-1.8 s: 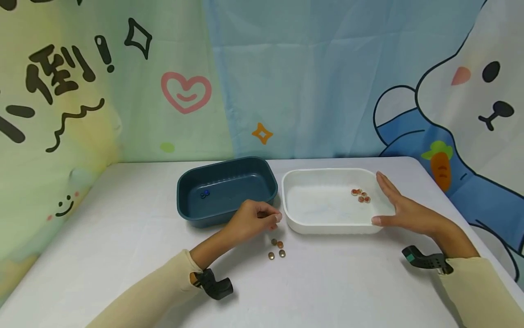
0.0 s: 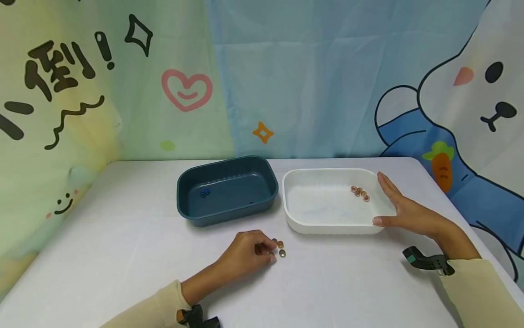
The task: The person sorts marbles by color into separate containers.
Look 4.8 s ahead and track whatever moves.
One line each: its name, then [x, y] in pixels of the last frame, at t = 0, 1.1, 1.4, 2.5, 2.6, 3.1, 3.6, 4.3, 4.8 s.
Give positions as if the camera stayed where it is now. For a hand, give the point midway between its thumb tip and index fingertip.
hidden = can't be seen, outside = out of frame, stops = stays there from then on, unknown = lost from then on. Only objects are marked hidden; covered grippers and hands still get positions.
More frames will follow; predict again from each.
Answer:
amber glass marble: [272, 252] hidden hidden hidden [293, 217] [293, 200] [291, 193] [292, 202] [318, 193]
left hand: [280, 252] [279, 243] [284, 237] [295, 217] [297, 215] [298, 200] [297, 192] [300, 187] [298, 187]

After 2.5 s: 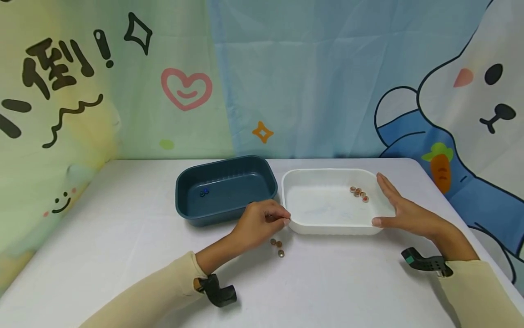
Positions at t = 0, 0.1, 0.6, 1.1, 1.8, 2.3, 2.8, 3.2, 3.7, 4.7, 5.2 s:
amber glass marble: hidden [292, 217] [292, 201] [290, 193] [291, 202] [315, 192] stops
left hand: [294, 217] [296, 215] [297, 200] [296, 192] [299, 187] [297, 187] [296, 196] [289, 206] [285, 223] [280, 236] [281, 240]

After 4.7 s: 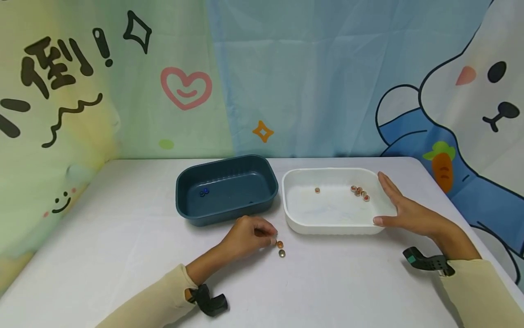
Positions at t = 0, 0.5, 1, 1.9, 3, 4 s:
amber glass marble: [273, 241] [274, 241] [274, 236] [278, 233] [287, 207] [291, 188]
left hand: [281, 235] [282, 239] [279, 233] [284, 231] [294, 206] [298, 186]

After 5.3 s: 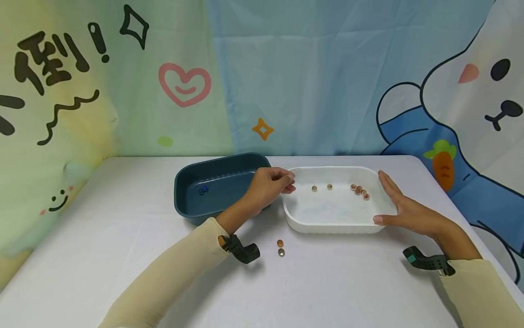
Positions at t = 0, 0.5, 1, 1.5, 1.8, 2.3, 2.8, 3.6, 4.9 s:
amber glass marble: [280, 243] [280, 243] [280, 243] [280, 243] [280, 243] [280, 243] [281, 243] [280, 232] [287, 219]
left hand: [299, 177] [297, 193] [296, 213] [287, 225] [285, 228] [286, 234] [289, 239] [288, 231] [293, 218]

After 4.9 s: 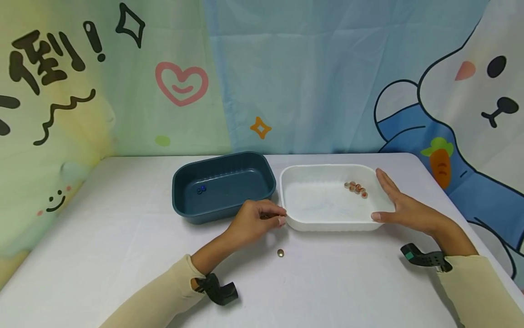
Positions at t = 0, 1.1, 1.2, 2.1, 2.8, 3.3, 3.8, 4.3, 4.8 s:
amber glass marble: [284, 217] [290, 196] [290, 194] [296, 186] [335, 193] [335, 193] hidden hidden hidden
left hand: [291, 216] [298, 195] [298, 194] [303, 181] [304, 185] [302, 197] [292, 204] [289, 233] [289, 248]

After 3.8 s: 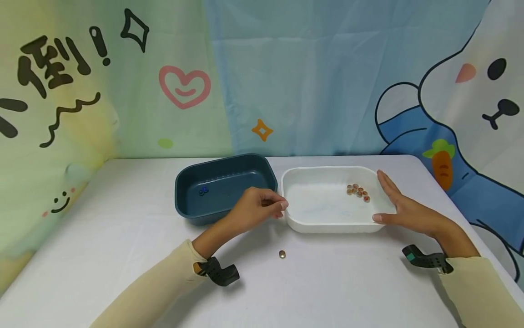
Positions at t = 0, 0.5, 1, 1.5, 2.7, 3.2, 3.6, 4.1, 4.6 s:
amber glass marble: [282, 254] [282, 254] [282, 254] [285, 252] [282, 212] [287, 198] [290, 197] [294, 190] [295, 186]
left hand: [293, 205] [291, 235] [291, 249] [293, 250] [289, 212] [294, 197] [297, 196] [301, 190] [301, 186]

